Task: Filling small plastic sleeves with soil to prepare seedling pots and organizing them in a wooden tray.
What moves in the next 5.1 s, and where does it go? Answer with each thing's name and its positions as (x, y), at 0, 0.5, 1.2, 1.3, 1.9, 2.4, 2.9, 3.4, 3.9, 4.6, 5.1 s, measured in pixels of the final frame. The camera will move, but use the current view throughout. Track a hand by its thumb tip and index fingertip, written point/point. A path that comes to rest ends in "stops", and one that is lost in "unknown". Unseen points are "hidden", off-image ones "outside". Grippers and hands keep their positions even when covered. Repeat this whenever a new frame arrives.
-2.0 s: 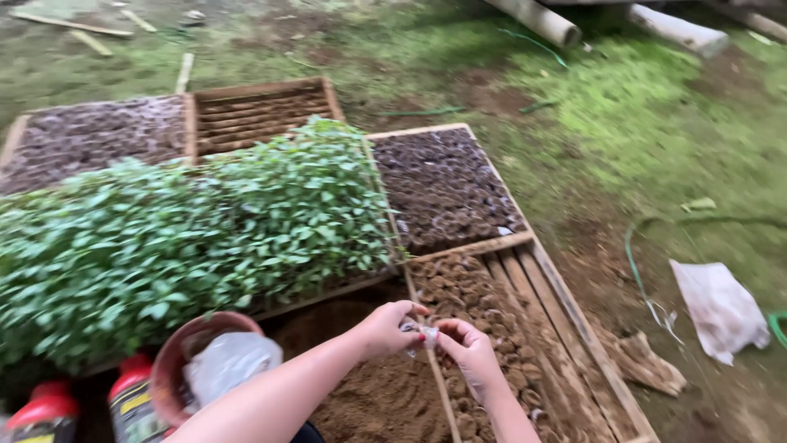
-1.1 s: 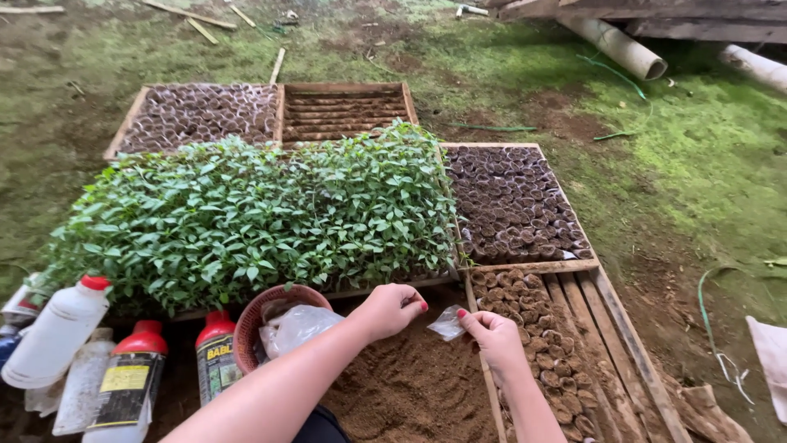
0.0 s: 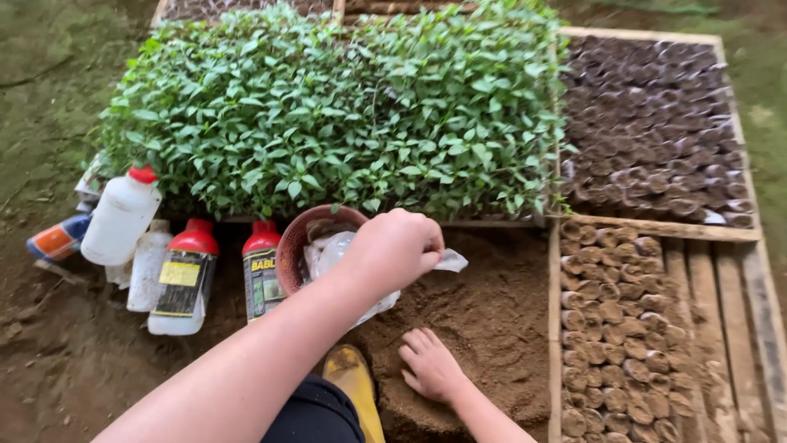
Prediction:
small clear plastic sleeve: (450, 261) (457, 282) (492, 298) (496, 297) (501, 299) (503, 290) (502, 294) hidden hidden (492, 278) (487, 287)
left hand: (430, 258)/(432, 256) (445, 278)/(455, 275) (477, 292)/(486, 291) (481, 292)/(488, 292) (489, 300)/(493, 291) (485, 300)/(492, 292) (482, 295)/(494, 294) (479, 297)/(487, 301) (486, 301)/(493, 299) (484, 292)/(505, 283) (470, 307)/(494, 284)
right hand: (405, 371)/(405, 351) (458, 329)/(471, 344) (564, 241)/(560, 273) (568, 242)/(563, 276) (578, 245)/(566, 280) (575, 244)/(559, 276) (578, 247)/(564, 275) (573, 254)/(559, 279) (564, 258)/(547, 278) (499, 286)/(494, 271) (506, 286)/(507, 281)

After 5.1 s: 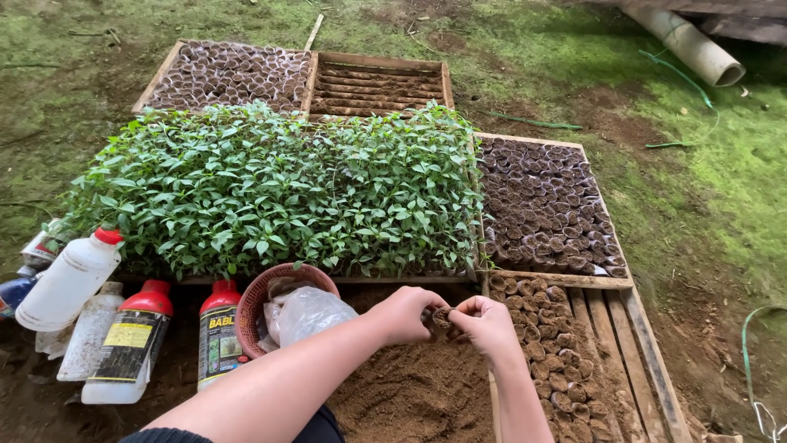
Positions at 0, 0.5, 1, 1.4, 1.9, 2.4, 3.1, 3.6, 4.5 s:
small clear plastic sleeve: (439, 320) (433, 314) (435, 328) (436, 338) (436, 338) (440, 336) (434, 328) (435, 321) (435, 331)
left hand: (426, 336)/(444, 317) (425, 325)/(439, 312) (430, 349)/(434, 335) (425, 356)/(434, 342) (423, 356)/(432, 347) (428, 358)/(436, 342) (425, 352)/(441, 329) (426, 345)/(444, 321) (431, 358)/(440, 337)
right hand: (454, 319)/(454, 315) (449, 343)/(448, 345) (411, 419)/(416, 408) (429, 365)/(433, 378) (483, 277)/(487, 310) (488, 275)/(489, 301) (434, 330)/(451, 321) (437, 323)/(449, 316) (469, 282)/(475, 310)

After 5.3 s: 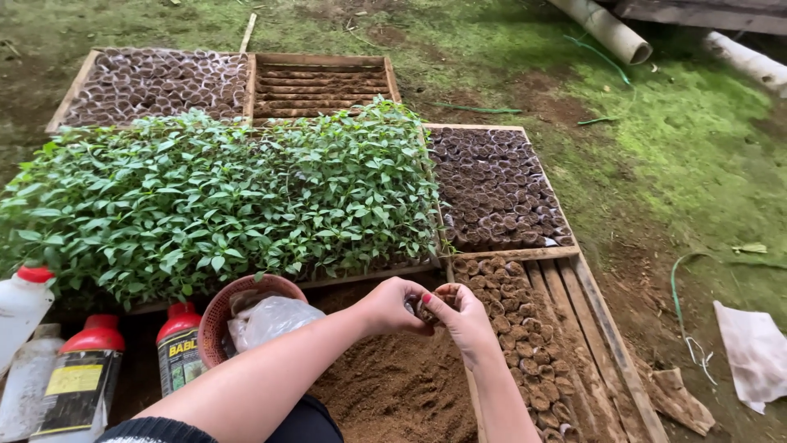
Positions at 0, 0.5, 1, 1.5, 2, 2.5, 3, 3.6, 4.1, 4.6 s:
small clear plastic sleeve: (424, 309) (434, 304) (450, 306) (491, 317) (590, 375) (561, 386) (564, 379) (563, 381) hidden hidden
small clear plastic sleeve: hidden hidden hidden hidden hidden hidden hidden hidden (511, 340) (460, 325)
left hand: (429, 334)/(433, 314) (441, 323)/(440, 308) (444, 323)/(454, 302) (487, 332)/(496, 310) (524, 360)/(532, 349) (512, 367)/(516, 367) (520, 370)/(523, 373) (533, 366)/(527, 367) (520, 310)/(509, 341) (452, 304)/(453, 316)
right hand: (425, 298)/(433, 294) (435, 303)/(438, 293) (465, 287)/(454, 292) (497, 312)/(491, 307) (588, 358)/(583, 356) (559, 387)/(561, 383) (559, 380)/(561, 374) (573, 371)/(571, 370) (530, 350)/(529, 339) (479, 334)/(476, 332)

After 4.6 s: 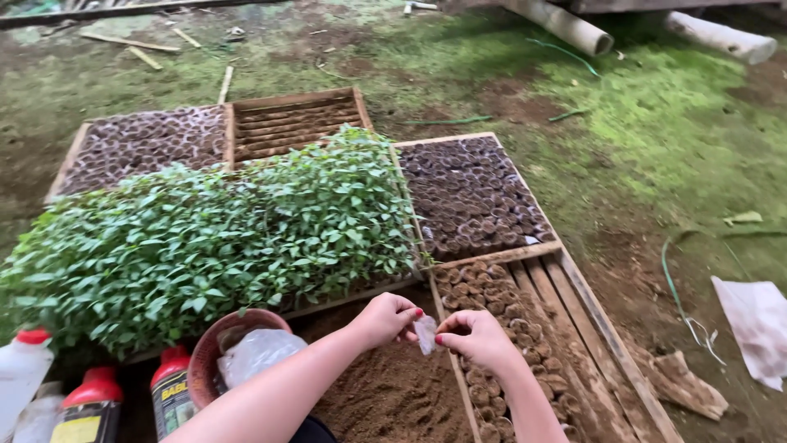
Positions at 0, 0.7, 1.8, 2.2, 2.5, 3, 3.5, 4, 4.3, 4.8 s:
small clear plastic sleeve: (425, 333) (396, 320) (377, 320) (373, 311) (375, 319) (384, 320) (398, 342) (393, 365) (363, 386) (331, 378)
left hand: (417, 313)/(420, 325) (358, 315)/(364, 322) (361, 321)/(363, 322) (376, 323)/(369, 310) (371, 313)/(368, 306) (381, 324)/(369, 331) (390, 346)/(386, 345) (391, 355)/(392, 361) (355, 386)/(359, 383) (309, 372)/(326, 372)
right hand: (443, 340)/(441, 339) (406, 328)/(404, 310) (382, 316)/(382, 309) (382, 321)/(382, 309) (384, 326)/(377, 312) (392, 325)/(397, 315) (401, 349)/(404, 352) (394, 364)/(400, 359) (429, 437)/outside (414, 433)/outside

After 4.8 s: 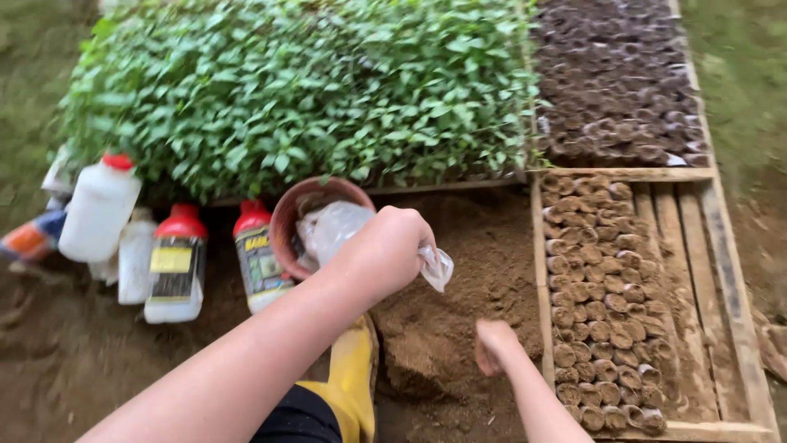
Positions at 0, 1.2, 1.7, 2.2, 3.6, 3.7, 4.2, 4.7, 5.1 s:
small clear plastic sleeve: (437, 267) (432, 261) (421, 264) (334, 283) (454, 254) (447, 255) (453, 271) (468, 263) (469, 265)
crumpled clear plastic sleeve: hidden hidden hidden hidden (447, 324) (451, 322) (465, 333) stops
left hand: (415, 258)/(431, 260) (402, 251)/(424, 248) (394, 256)/(412, 252) (317, 275)/(330, 280) (437, 246)/(439, 243) (432, 250)/(436, 241) (440, 269)/(450, 257) (457, 270)/(466, 262) (458, 273)/(468, 266)
right hand: (483, 323)/(480, 357) (438, 357)/(432, 361) (430, 382)/(422, 392) (400, 321)/(388, 319) (445, 309)/(449, 302) (444, 292)/(451, 310) (532, 234)/(525, 254) (537, 225)/(524, 251) (536, 225)/(518, 253)

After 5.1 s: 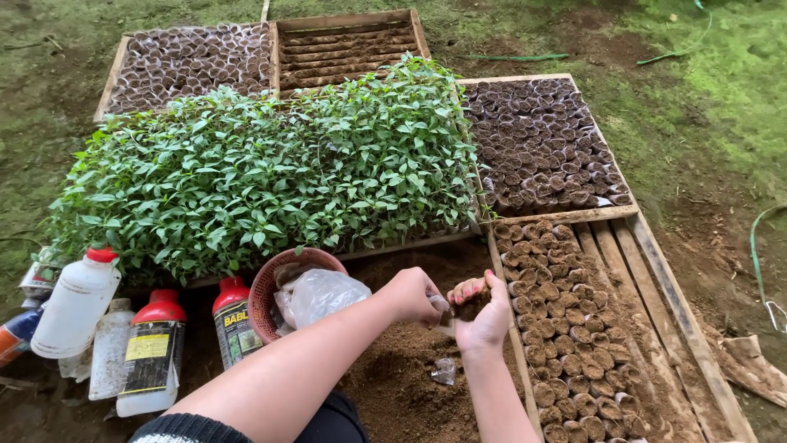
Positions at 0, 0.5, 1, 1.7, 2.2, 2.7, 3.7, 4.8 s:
left hand: (434, 322)/(442, 315) (434, 317)/(443, 304) (438, 306)/(443, 302) (431, 311)/(440, 301) (440, 321)/(443, 312) (434, 328)/(449, 311) (449, 322)/(453, 298) (445, 325)/(457, 303)
right hand: (494, 271)/(482, 296) (493, 267)/(485, 284) (447, 310)/(445, 304) (465, 308)/(459, 296) (448, 297)/(454, 290) (491, 263)/(491, 283) (446, 311)/(458, 300) (472, 279)/(459, 276)

